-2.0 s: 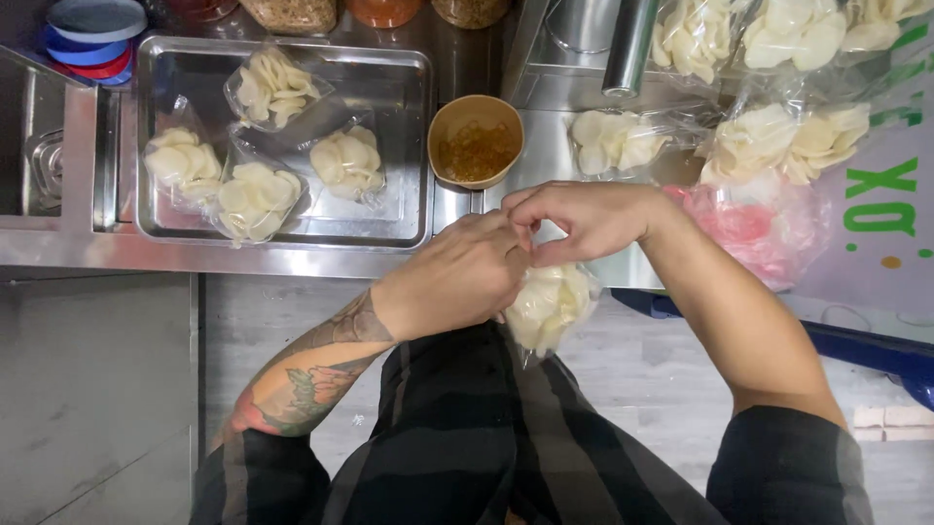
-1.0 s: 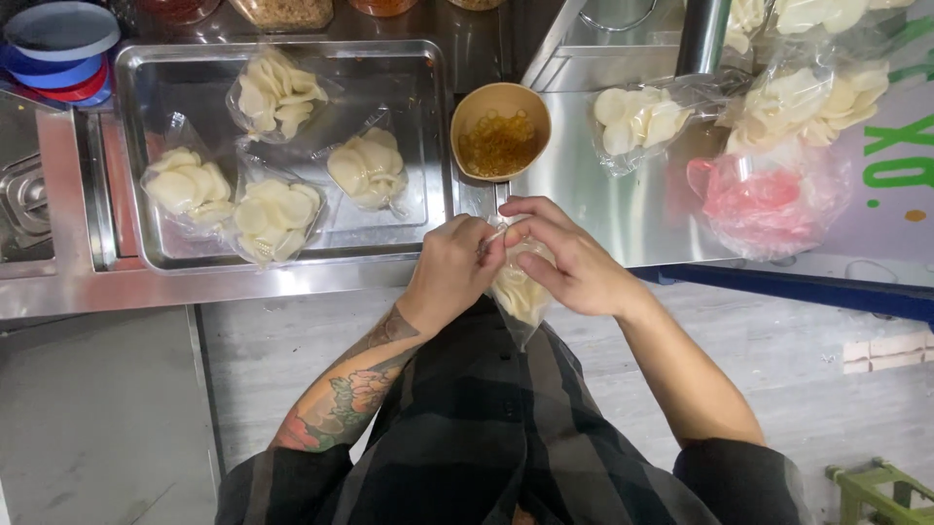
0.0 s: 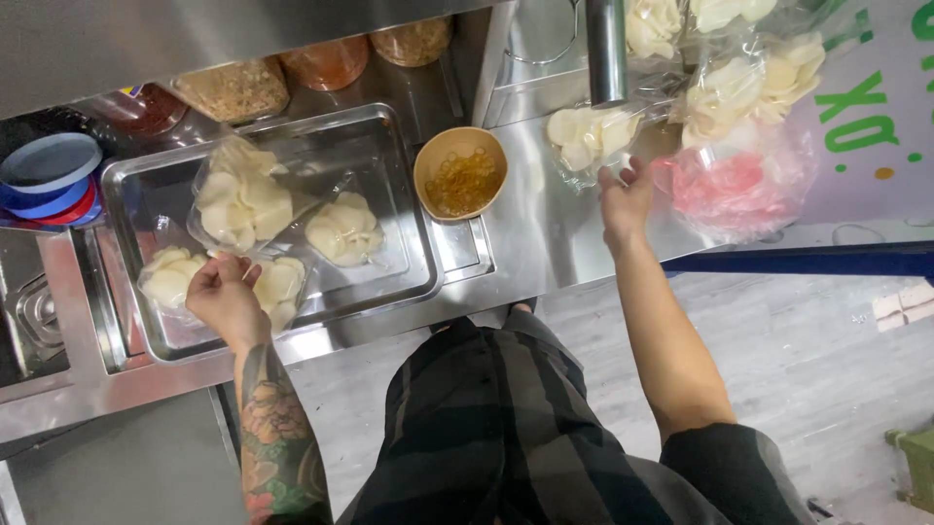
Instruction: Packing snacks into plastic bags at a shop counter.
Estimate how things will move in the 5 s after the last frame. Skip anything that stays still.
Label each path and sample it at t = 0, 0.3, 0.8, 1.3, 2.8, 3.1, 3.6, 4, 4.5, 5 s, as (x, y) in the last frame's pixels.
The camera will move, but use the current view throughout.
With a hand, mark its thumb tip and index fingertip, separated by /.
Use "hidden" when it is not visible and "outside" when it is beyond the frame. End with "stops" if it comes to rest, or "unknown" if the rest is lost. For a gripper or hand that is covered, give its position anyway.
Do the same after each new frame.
clear bag of white chips: (244, 204) (284, 195) stops
clear bag of white chips: (593, 136) (583, 148) (598, 199) (632, 203) (633, 227) (620, 213) (622, 214) (609, 217) (619, 224) (654, 214)
left hand: (221, 254)/(227, 259) (230, 275)/(202, 270) (609, 220)/(577, 192) (580, 201)/(578, 202) (583, 204)/(579, 196) (588, 205)/(584, 208) (593, 208)/(569, 171) (570, 234)/(563, 179) (543, 293)/(511, 181) (624, 169)/(635, 181)
right hand: (602, 170)/(632, 157) (621, 130)/(635, 126) (598, 231)/(622, 208) (673, 222)/(654, 214) (691, 239)/(674, 226) (689, 226)/(672, 216) (655, 255)/(647, 248) (652, 245)/(644, 238) (651, 245)/(644, 238) (623, 277)/(612, 254)

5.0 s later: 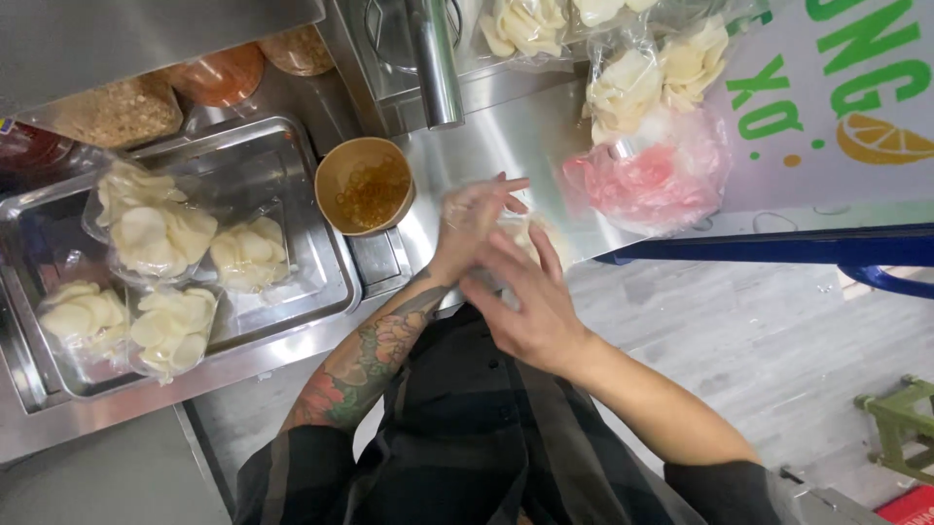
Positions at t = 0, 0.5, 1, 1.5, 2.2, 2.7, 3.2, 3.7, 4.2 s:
clear bag of white chips: (522, 241) (504, 229) (484, 235) (498, 230) (455, 213) (468, 238) (474, 229) (510, 218) (502, 265)
left hand: (500, 191)/(519, 201) (531, 236)/(509, 203) (489, 247)/(439, 196) (466, 234)/(465, 225) (454, 230)/(454, 228) (424, 246)/(425, 225) (430, 299)/(379, 174) (436, 142)/(460, 152) (431, 190)/(452, 222)
right hand: (495, 306)/(474, 287) (539, 240)/(558, 202) (519, 229)/(525, 230) (543, 214)/(537, 201) (521, 229)/(481, 203) (546, 246)/(526, 237) (545, 246)/(520, 234) (535, 273)/(510, 261) (540, 280)/(525, 224)

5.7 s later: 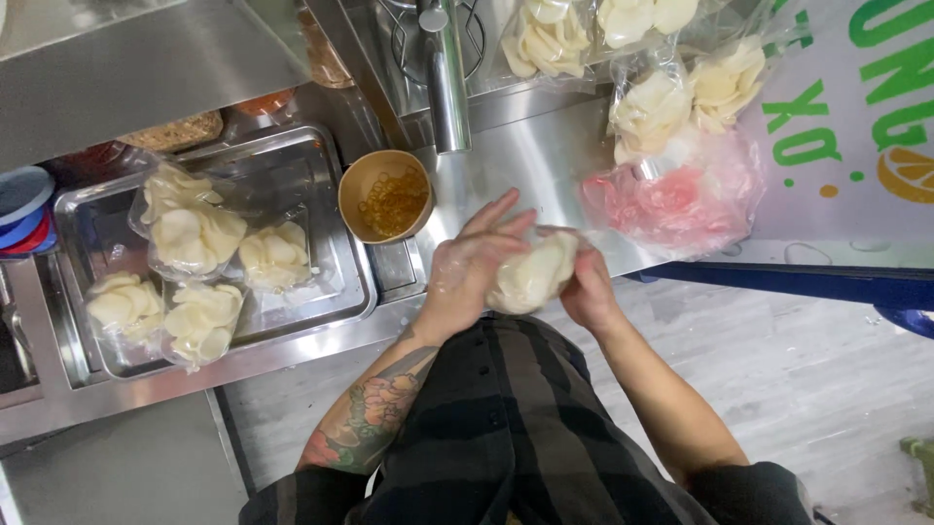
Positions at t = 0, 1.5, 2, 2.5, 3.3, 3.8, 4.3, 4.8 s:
clear bag of white chips: (530, 273) (507, 283) (488, 306) (478, 316) (500, 282) (497, 246) (492, 214) (513, 212)
left hand: (496, 238)/(521, 249) (503, 266)/(502, 262) (499, 283)/(499, 263) (476, 366)/(497, 276) (506, 315)/(516, 234) (512, 257)/(488, 214) (501, 216)/(489, 241) (513, 221)/(491, 228)
right hand: (545, 275)/(548, 227) (513, 245)/(521, 238) (510, 274)/(495, 255) (497, 275)/(503, 268) (519, 264)/(536, 274) (506, 226)/(508, 245) (506, 216)/(496, 234) (506, 250)/(495, 249)

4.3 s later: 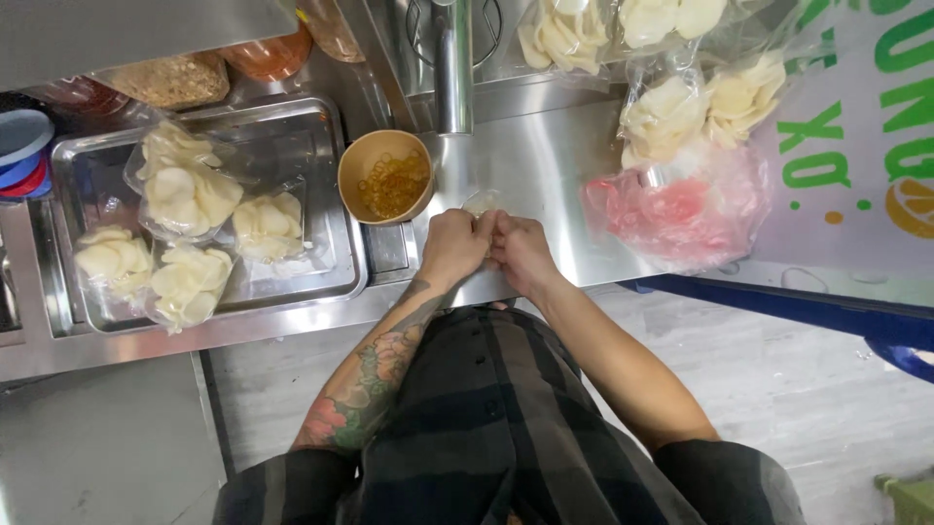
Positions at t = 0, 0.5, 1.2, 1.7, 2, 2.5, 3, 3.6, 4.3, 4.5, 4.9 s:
clear bag of white chips: (483, 209) (505, 208) (452, 212) (429, 218) (427, 220) (428, 221) (434, 220) (440, 222) (446, 220) (451, 228) (602, 240)
thin yellow rubber band: hidden hidden hidden hidden hidden hidden (420, 170) (438, 216) (455, 221) (496, 256) (525, 255)
left hand: (491, 211)/(477, 235) (503, 217)/(481, 222) (455, 229)/(450, 230) (451, 234)/(447, 237) (448, 237)/(445, 235) (446, 236)/(441, 234) (436, 229)/(431, 226) (441, 230)/(431, 212) (434, 233)/(432, 223) (436, 232)/(428, 229) (528, 252)/(531, 247)
right hand: (497, 211)/(485, 229) (495, 246)/(483, 244) (486, 231)/(490, 241) (383, 169)/(373, 168) (387, 168)/(373, 168) (395, 171)/(379, 168) (402, 167)/(401, 166) (450, 217)/(444, 216) (469, 229)/(466, 229) (520, 282)/(528, 288) (540, 278)/(528, 299)

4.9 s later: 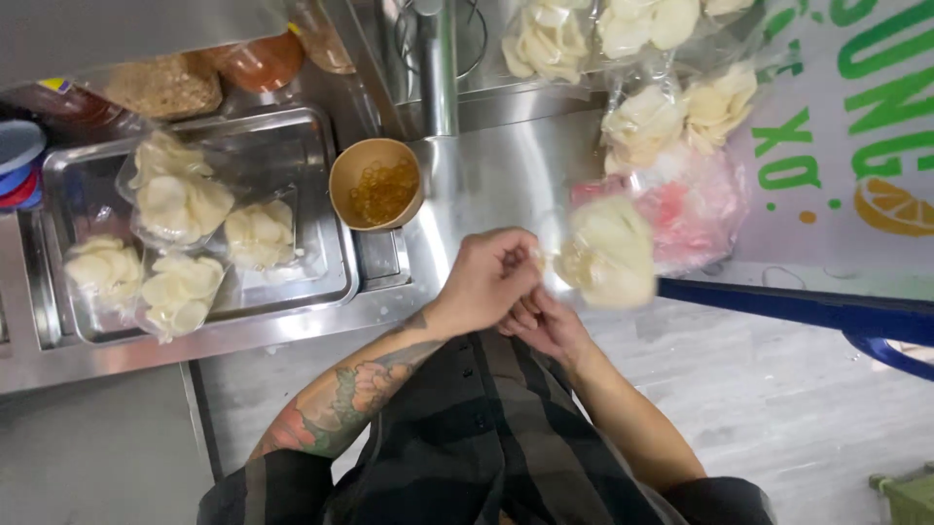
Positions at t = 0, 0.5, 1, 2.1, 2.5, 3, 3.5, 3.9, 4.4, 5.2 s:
clear bag of white chips: (606, 252) (631, 325) (604, 173) (568, 144) (620, 353) (504, 300) (408, 247) (268, 206) (268, 167) (268, 167)
clear bag of white chips: (549, 39) (549, 39) (549, 39) (549, 39) (549, 39) (549, 39) (549, 39) (549, 39) (549, 39) (496, 228)
thin yellow rubber band: (529, 267) (600, 265) hidden hidden hidden hidden hidden hidden hidden hidden
left hand: (534, 265)/(536, 259) (563, 332)/(574, 314) (550, 203)/(550, 185) (524, 184)/(520, 179) (527, 310)/(532, 291) (462, 269)/(453, 259) (402, 270)/(398, 252) (258, 238)/(253, 236) (246, 204)/(241, 205) (453, 212)/(461, 204)
right hand: (544, 289)/(532, 311) (619, 229)/(655, 249) (596, 302)/(606, 308) (522, 260)/(541, 220) (550, 328)/(517, 302) (486, 257)/(491, 253) (445, 291)/(394, 271) (429, 297)/(413, 278) (555, 129)/(586, 80) (539, 239)/(534, 234)

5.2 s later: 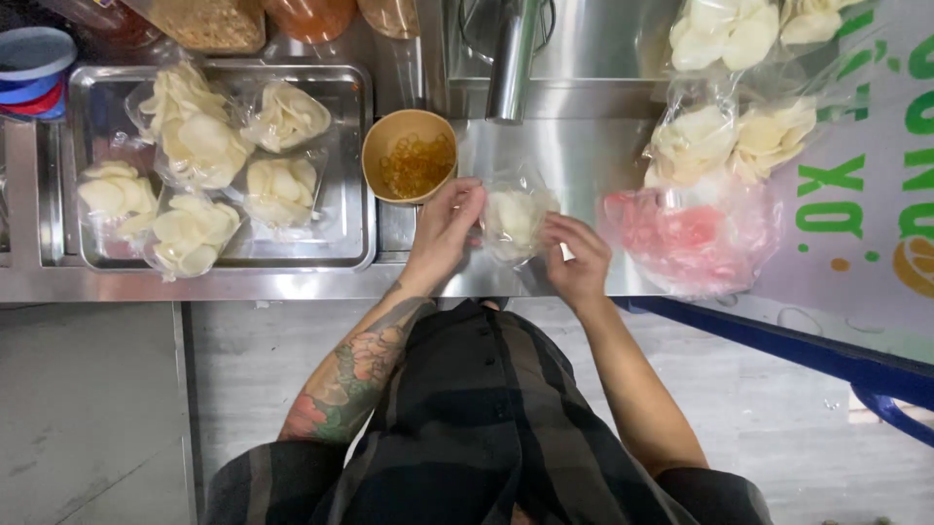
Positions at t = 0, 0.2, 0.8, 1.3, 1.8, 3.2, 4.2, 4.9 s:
clear bag of white chips: (514, 219) (508, 246) (510, 277) (494, 251) (490, 274) (523, 275) (545, 266) (531, 282)
left hand: (473, 196)/(481, 189) (478, 229)/(460, 214) (486, 252)/(485, 244) (496, 301)/(493, 264) (483, 322)/(465, 300) (473, 189)/(513, 202) (491, 203)/(531, 222) (513, 222)/(542, 238)
right hand: (555, 236)/(551, 230) (527, 268)/(523, 259) (548, 252)/(544, 228) (552, 244)/(545, 222) (554, 249)/(553, 249) (549, 312)/(550, 260) (580, 291)/(588, 236) (574, 253)/(573, 225)

